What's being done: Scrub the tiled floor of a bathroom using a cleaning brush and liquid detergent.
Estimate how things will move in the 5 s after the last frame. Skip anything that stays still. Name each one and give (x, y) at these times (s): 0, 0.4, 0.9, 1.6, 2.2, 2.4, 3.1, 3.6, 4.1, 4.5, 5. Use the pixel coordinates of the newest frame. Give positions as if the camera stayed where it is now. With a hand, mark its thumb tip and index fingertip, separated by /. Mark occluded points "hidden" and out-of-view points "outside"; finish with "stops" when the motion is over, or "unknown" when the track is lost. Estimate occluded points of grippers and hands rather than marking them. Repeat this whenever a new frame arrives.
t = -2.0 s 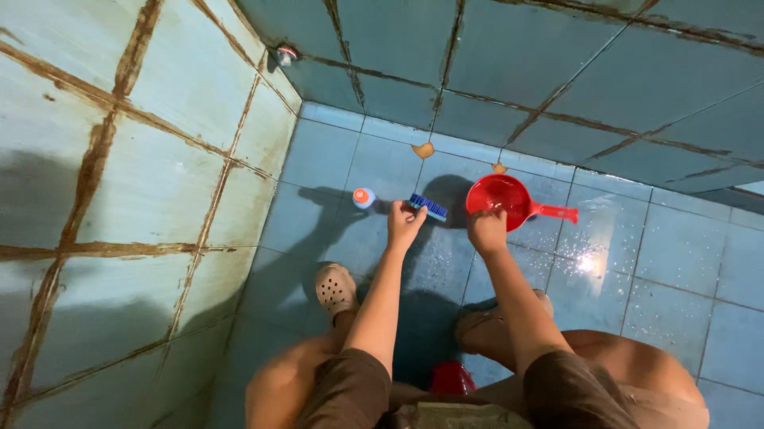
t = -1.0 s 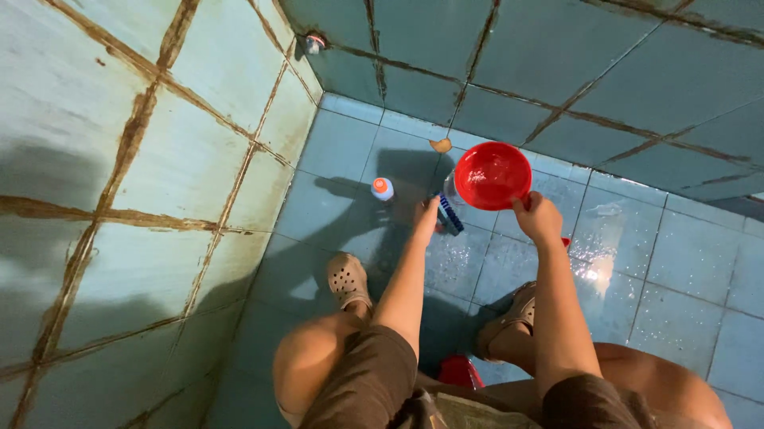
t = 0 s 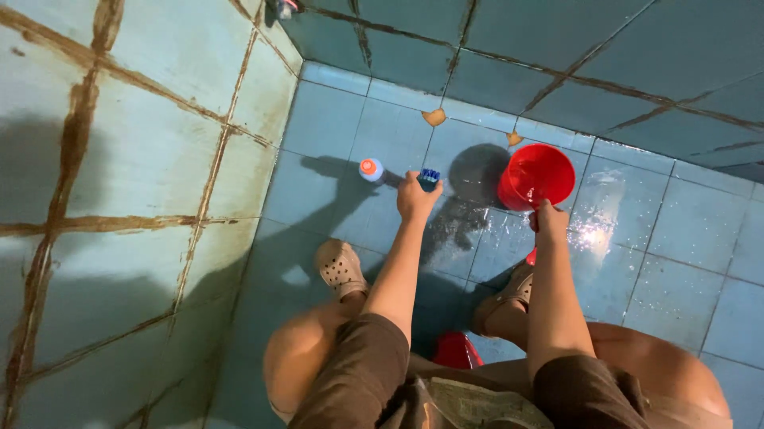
blue scrub brush: (429, 179) (428, 182) (428, 176) (423, 182) (410, 189) stops
red plastic water dipper: (538, 179) (542, 183) (531, 211) stops
light blue detergent bottle: (371, 170) (371, 170) (371, 170) (371, 170) (373, 195) (370, 179) (404, 193) (425, 231) (427, 202) (412, 213) (415, 208)
orange bottle cap: (368, 167) (368, 167) (368, 167) (368, 167) (367, 157) (367, 153) (366, 141) (364, 155) (382, 135) (370, 150) (372, 142)
left hand: (442, 181)/(418, 176) (434, 183)/(411, 172) (433, 177)/(411, 167) (420, 200)/(407, 185) (363, 164)/(357, 148) (362, 160)/(358, 149) (371, 122)/(362, 110) (369, 129)/(339, 134) (373, 123)/(361, 116) (367, 127)/(364, 118) (373, 124)/(365, 114)
right hand: (542, 196)/(538, 203) (536, 198)/(533, 206) (477, 192)/(485, 185) (463, 193)/(465, 189) (451, 167)/(452, 163) (444, 169)/(442, 165) (407, 157)/(400, 98) (411, 178)/(413, 142) (420, 167)/(422, 132) (416, 171)/(419, 139) (420, 174)/(425, 142)

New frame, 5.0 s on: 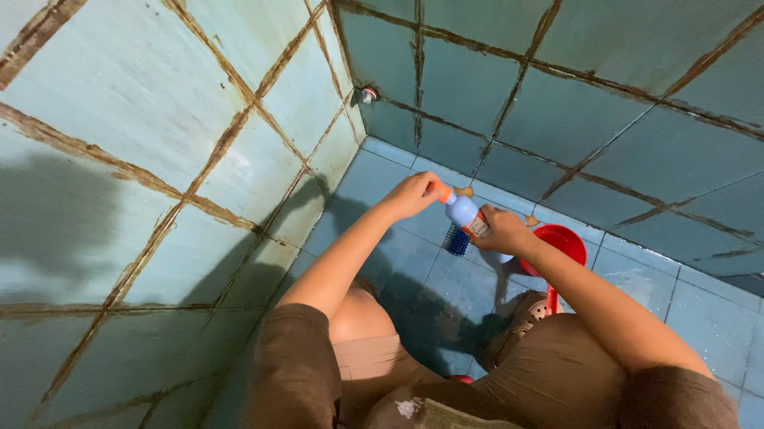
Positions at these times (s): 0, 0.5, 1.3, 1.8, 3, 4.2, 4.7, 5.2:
light blue detergent bottle: (475, 223) (491, 184) (500, 85) (489, 90) (541, 166) (587, 142) (594, 125) (527, 117)
orange bottle cap: (443, 192) (404, 188) (383, 189) (380, 188) (374, 179) (375, 193) stops
left hand: (441, 191)/(436, 184) (408, 180)/(394, 186) (386, 180)/(372, 188) (384, 182)/(369, 190) (386, 180)/(371, 181) (386, 194)/(369, 191) stops
right hand: (472, 243)/(480, 218) (485, 200)/(506, 180) (493, 102)/(506, 76) (479, 98)/(497, 81) (527, 162)/(539, 159) (572, 153)/(593, 129) (582, 135)/(597, 124) (528, 128)/(535, 116)

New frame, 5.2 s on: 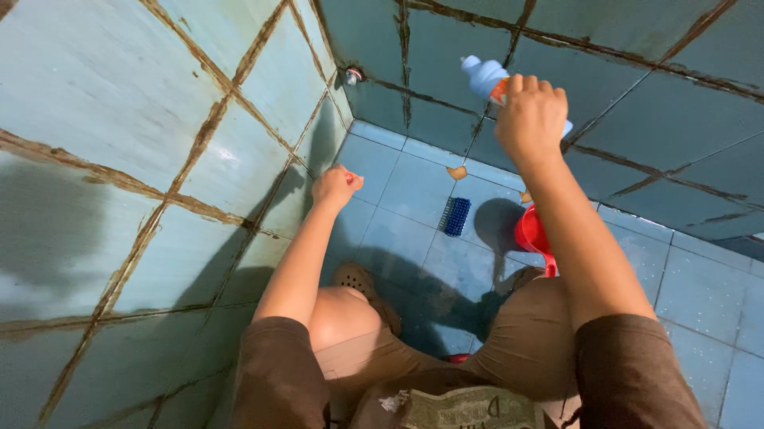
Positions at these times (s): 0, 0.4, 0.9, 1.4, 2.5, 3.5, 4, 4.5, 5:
light blue detergent bottle: (510, 95) (463, 98) (454, 159) (451, 181) (438, 196) (580, 238) (570, 235) (533, 218) (536, 218)
orange bottle cap: (351, 178) (348, 176) (388, 147) (421, 176) (411, 177) (543, 216) (528, 204) (512, 196) (516, 200)
left hand: (362, 179)/(345, 179) (358, 177)/(341, 173) (389, 142)/(387, 151) (414, 170)/(425, 174) (405, 171)/(408, 178) (538, 207)/(542, 215) (523, 194)/(528, 201) (506, 189)/(511, 197) (508, 190)/(511, 195)
right hand: (511, 108)/(518, 95) (461, 113)/(479, 97) (456, 140)/(447, 147) (451, 171)/(449, 174) (437, 184)/(434, 186) (592, 229)/(587, 228) (580, 228)/(575, 229) (539, 211)/(535, 212) (541, 209)/(538, 212)

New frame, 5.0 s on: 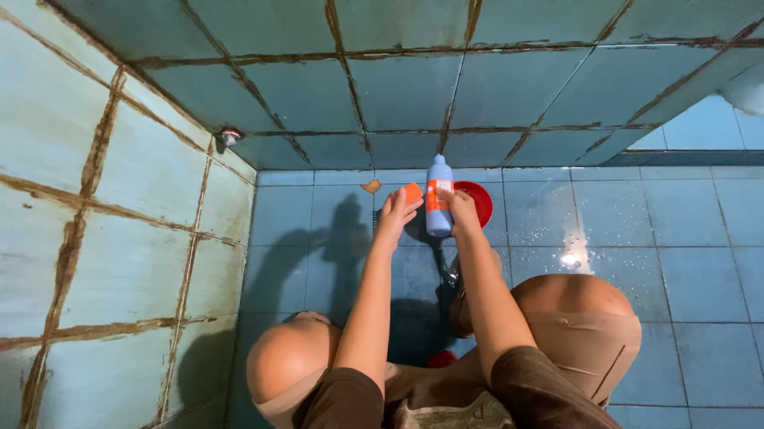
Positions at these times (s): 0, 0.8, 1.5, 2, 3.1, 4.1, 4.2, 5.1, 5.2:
light blue detergent bottle: (439, 198) (447, 217) (404, 210) (403, 205) (500, 196) (509, 182) (512, 183) (407, 194) (413, 189)
orange bottle cap: (412, 193) (415, 202) (371, 196) (376, 203) (394, 193) (388, 187) (387, 188) (359, 196) (352, 200)
left hand: (399, 189)/(408, 189) (406, 195)/(414, 197) (357, 195)/(372, 192) (365, 201)/(377, 201) (383, 187)/(396, 188) (376, 182)/(391, 184) (376, 182)/(390, 184) (346, 196)/(363, 194) (339, 199)/(356, 196)
right hand: (439, 189)/(439, 191) (448, 207)/(449, 207) (401, 204)/(402, 205) (400, 197)/(402, 200) (506, 186)/(503, 186) (517, 173)/(512, 170) (520, 173)/(515, 170) (405, 189)/(406, 191) (410, 187)/(410, 188)

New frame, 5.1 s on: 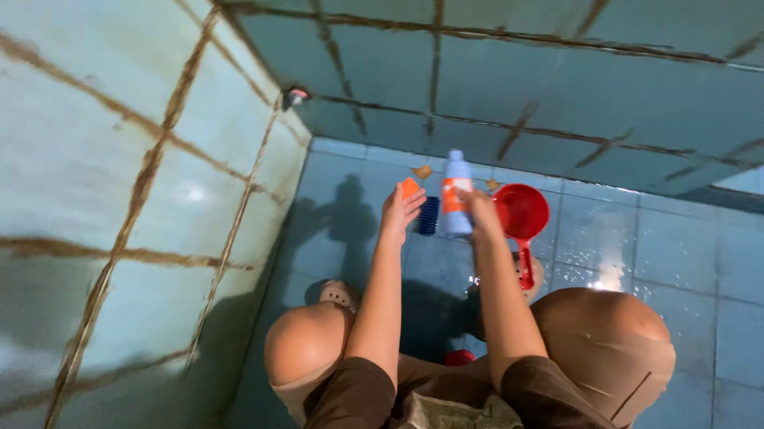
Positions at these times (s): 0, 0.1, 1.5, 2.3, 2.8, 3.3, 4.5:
light blue detergent bottle: (457, 194) (465, 191) (404, 197) (395, 176) (403, 198) (407, 207) (459, 190)
orange bottle cap: (409, 187) (402, 189) (374, 200) (365, 190) (379, 198) (381, 203) (362, 208)
left hand: (397, 183)/(412, 185) (390, 185)/(405, 186) (358, 200)/(375, 194) (347, 195)/(368, 176) (364, 197)/(383, 193) (367, 202)/(386, 200) (345, 210)/(360, 203)
right hand: (457, 189)/(457, 191) (463, 188)/(461, 189) (399, 191)/(402, 189) (394, 170)/(395, 169) (400, 191)/(402, 190) (403, 198)/(407, 198) (456, 184)/(456, 183)

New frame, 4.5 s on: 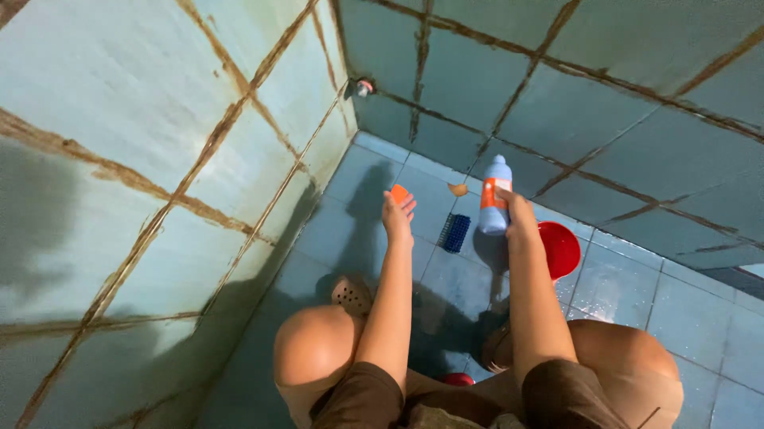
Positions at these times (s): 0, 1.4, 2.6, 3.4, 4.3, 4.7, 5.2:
light blue detergent bottle: (495, 197) (465, 230) (433, 237) (434, 238) (427, 222) (390, 202) (436, 170)
orange bottle cap: (399, 194) (435, 205) (410, 224) (411, 224) (410, 213) (384, 199) (430, 167)
left hand: (384, 192)/(397, 191) (436, 197)/(429, 192) (413, 208)/(400, 219) (418, 214)/(404, 217) (418, 215)/(412, 210) (389, 197)/(382, 195) (499, 174)/(503, 179)
right hand: (495, 189)/(493, 190) (463, 240)/(467, 218) (435, 251)/(438, 232) (434, 250)/(440, 227) (472, 226)/(481, 212) (555, 257)/(552, 255) (546, 175)/(536, 183)

